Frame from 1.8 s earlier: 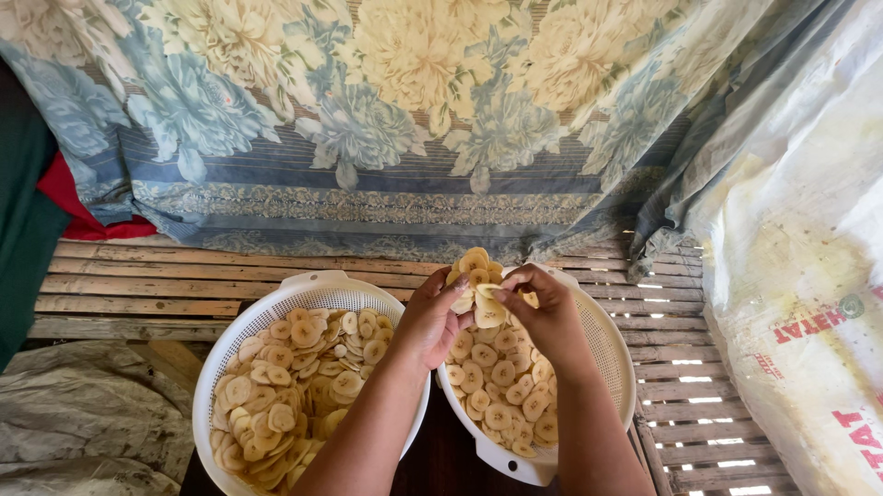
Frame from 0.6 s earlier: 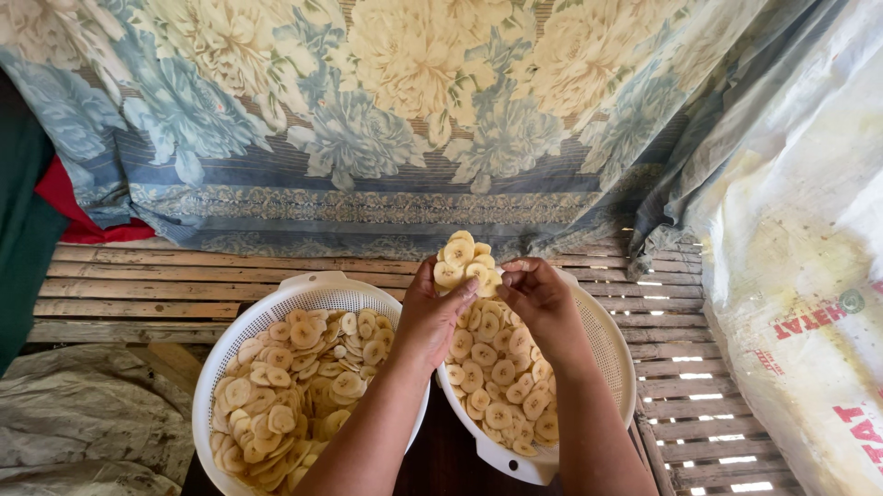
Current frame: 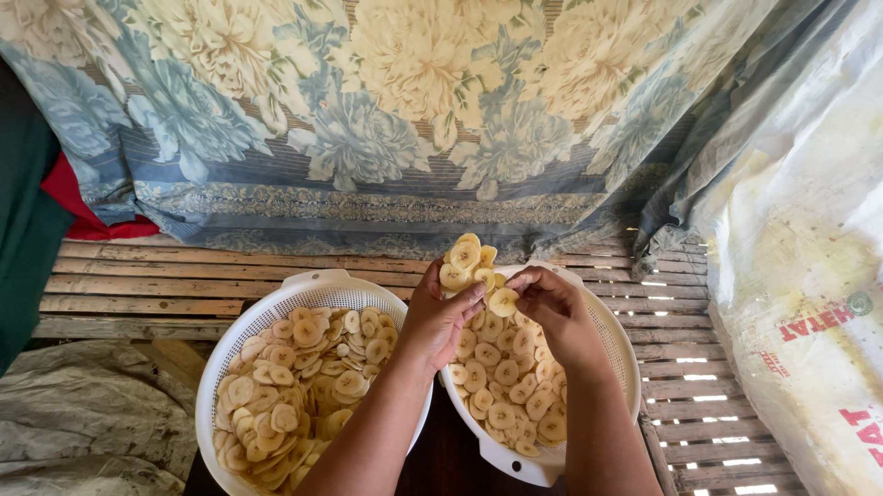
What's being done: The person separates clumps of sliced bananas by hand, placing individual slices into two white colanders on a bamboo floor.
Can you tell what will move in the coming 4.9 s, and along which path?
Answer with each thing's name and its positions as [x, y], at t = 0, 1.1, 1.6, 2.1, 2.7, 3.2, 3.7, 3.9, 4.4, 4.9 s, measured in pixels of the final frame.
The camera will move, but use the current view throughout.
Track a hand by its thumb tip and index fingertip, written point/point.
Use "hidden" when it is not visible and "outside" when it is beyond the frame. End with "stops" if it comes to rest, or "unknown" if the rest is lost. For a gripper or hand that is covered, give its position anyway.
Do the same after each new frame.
clump of banana slices: [469, 265] [486, 275] [469, 263] [479, 269] [491, 279] [484, 276] [477, 271] [476, 268] [483, 272] [484, 279]
left hand: [479, 286]/[467, 257] [503, 302]/[487, 260] [485, 286]/[467, 252] [470, 277]/[474, 253] [487, 284]/[495, 260] [485, 282]/[486, 258] [486, 285]/[475, 254] [486, 282]/[474, 252] [483, 283]/[482, 254] [483, 289]/[486, 263]
right hand: [520, 303]/[513, 290] [524, 286]/[525, 281] [549, 274]/[546, 269] [555, 285]/[544, 290] [499, 287]/[507, 260] [509, 284]/[508, 269] [541, 272]/[532, 277] [503, 294]/[507, 278] [558, 275]/[562, 270] [541, 273]/[535, 268]

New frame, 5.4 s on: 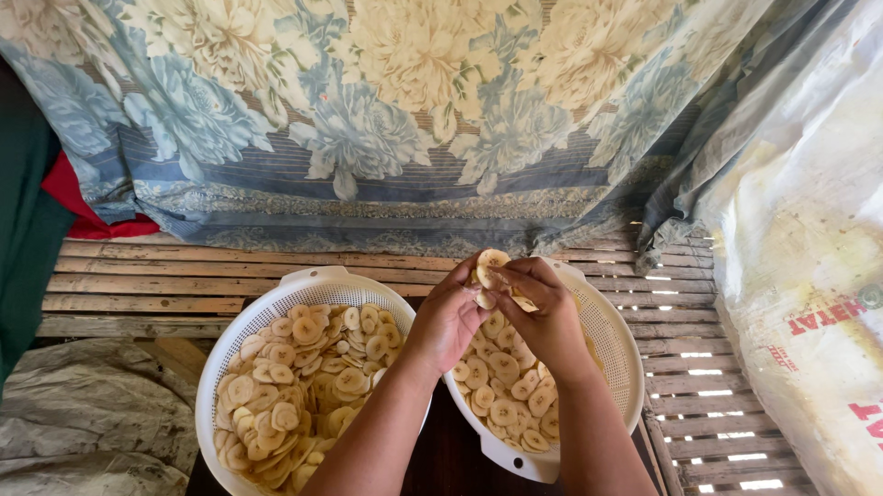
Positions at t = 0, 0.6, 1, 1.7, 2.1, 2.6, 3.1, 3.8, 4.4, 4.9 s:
clump of banana slices: [490, 274] [488, 275] [495, 295] [485, 282] [485, 282] [493, 291] [480, 280] [488, 282] [479, 274] [489, 289]
left hand: [474, 283]/[490, 251] [475, 278]/[486, 253] [490, 290]/[506, 272] [473, 276]/[485, 262] [472, 275]/[483, 260] [484, 280]/[494, 269] [480, 281]/[483, 260] [496, 296]/[488, 263] [484, 287]/[481, 259] [495, 296]/[496, 275]
right hand: [495, 297]/[496, 269] [540, 272]/[536, 276] [508, 290]/[512, 276] [490, 293]/[494, 270] [513, 277]/[507, 276] [508, 288]/[510, 272] [503, 293]/[500, 278] [531, 274]/[527, 266] [526, 282]/[524, 273] [508, 288]/[507, 270]

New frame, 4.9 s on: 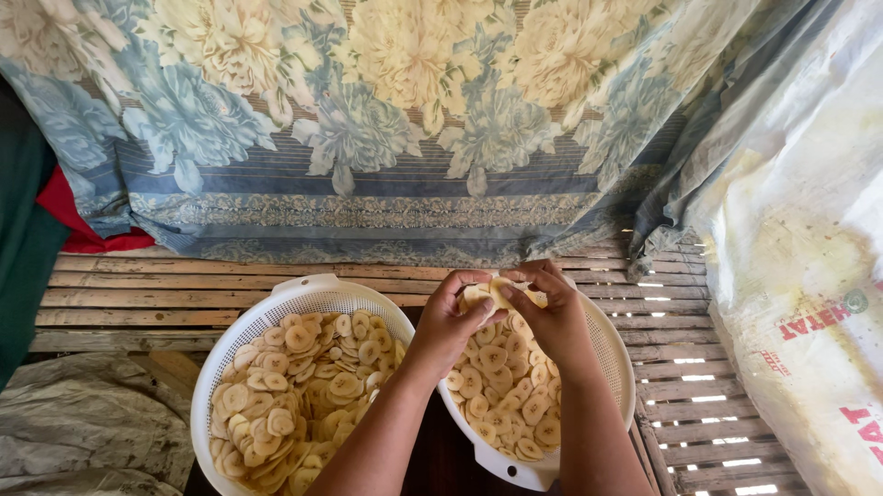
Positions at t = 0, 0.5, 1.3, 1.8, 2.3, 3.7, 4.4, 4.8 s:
clump of banana slices: [486, 293] [481, 290] [488, 293] [481, 290] [481, 292] [481, 283] [476, 275] [477, 274]
left hand: [492, 300]/[492, 280] [473, 307]/[483, 264] [483, 305]/[489, 267] [467, 296]/[474, 258] [465, 290]/[479, 256] [462, 292]/[469, 250] [472, 286]/[464, 249] [469, 284]/[466, 253]
right hand: [504, 293]/[502, 275] [525, 286]/[532, 283] [514, 298]/[518, 283] [547, 280]/[543, 283] [501, 300]/[496, 286] [484, 308]/[493, 287] [511, 297]/[498, 283] [516, 302]/[511, 291]

